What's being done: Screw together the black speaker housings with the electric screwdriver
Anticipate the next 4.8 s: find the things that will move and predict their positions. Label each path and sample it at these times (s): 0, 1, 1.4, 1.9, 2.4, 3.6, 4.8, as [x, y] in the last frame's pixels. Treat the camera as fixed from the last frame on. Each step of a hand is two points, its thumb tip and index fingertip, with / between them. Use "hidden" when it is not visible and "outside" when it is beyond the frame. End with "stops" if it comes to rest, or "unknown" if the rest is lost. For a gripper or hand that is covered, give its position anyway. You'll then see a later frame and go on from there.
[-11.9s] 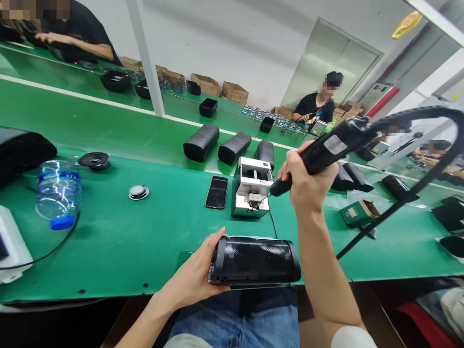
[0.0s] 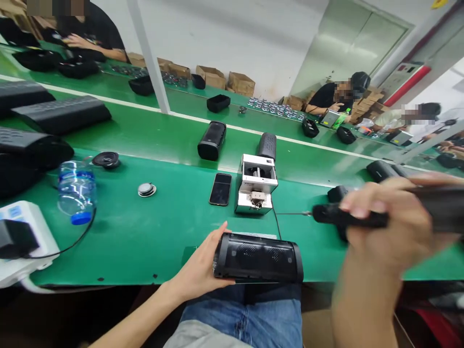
black electric screwdriver: [392, 213] [304, 177] [262, 185] [234, 188] [243, 182] [310, 142] [275, 169]
left hand: [230, 279]/[227, 223] [238, 281]/[232, 228] [240, 283]/[232, 228] [241, 285]/[236, 232] [238, 279]/[234, 232] stops
right hand: [359, 184]/[401, 173] [284, 161]/[303, 155] [246, 173]/[263, 159] [218, 192]/[224, 187] [220, 192]/[227, 185] [273, 141]/[286, 145] [239, 181]/[252, 176]

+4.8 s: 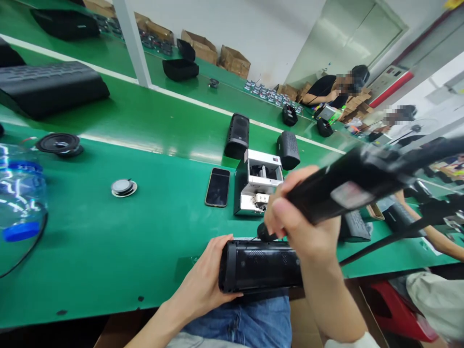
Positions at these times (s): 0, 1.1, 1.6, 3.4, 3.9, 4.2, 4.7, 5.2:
black electric screwdriver: [330, 193] [437, 218] [353, 168] [425, 222] [332, 210] [348, 212] [440, 190] [348, 164]
black speaker housing: [264, 267] [264, 264] [263, 264] [262, 265] [300, 256] [284, 259] [260, 263] [260, 264]
left hand: [235, 289]/[234, 239] [232, 282]/[233, 238] [232, 284]/[232, 237] [237, 274]/[235, 234] [333, 228]/[318, 194] unknown
right hand: [271, 202]/[288, 196] [355, 194]/[379, 187] [315, 162]/[325, 166] [358, 205]/[367, 207] [297, 203]/[317, 212] [319, 212]/[324, 213] [379, 173]/[391, 181] [315, 156]/[321, 159]

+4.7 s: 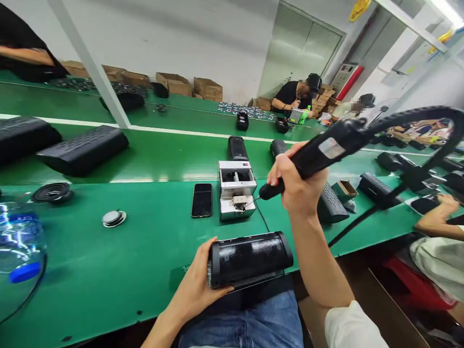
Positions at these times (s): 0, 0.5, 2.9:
black electric screwdriver: [313, 158] [274, 154] [370, 192]
left hand: [224, 279]/[217, 239] [224, 281]/[218, 239] [231, 265]/[222, 231]
right hand: [279, 156]/[291, 159] [249, 154]/[257, 155] [338, 184]/[333, 174]

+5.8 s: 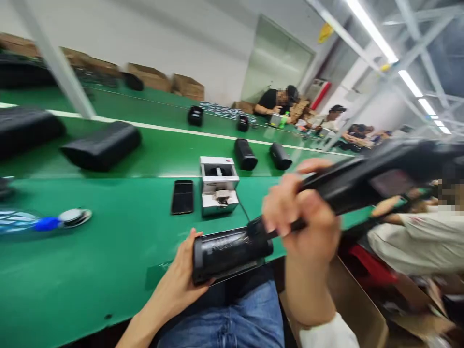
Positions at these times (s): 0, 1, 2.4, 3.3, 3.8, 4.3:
black electric screwdriver: [344, 189] [255, 146] [267, 145] [273, 180] [280, 236] [284, 146]
left hand: [212, 269]/[205, 231] [208, 280]/[194, 230] [208, 280]/[195, 230] [214, 279]/[194, 230] [215, 279]/[194, 229] [210, 279]/[193, 230]
right hand: [283, 187]/[290, 171] [230, 149]/[238, 148] [241, 142]/[252, 146] [261, 172]/[270, 160] [280, 228]/[294, 210] [274, 131]/[280, 133]

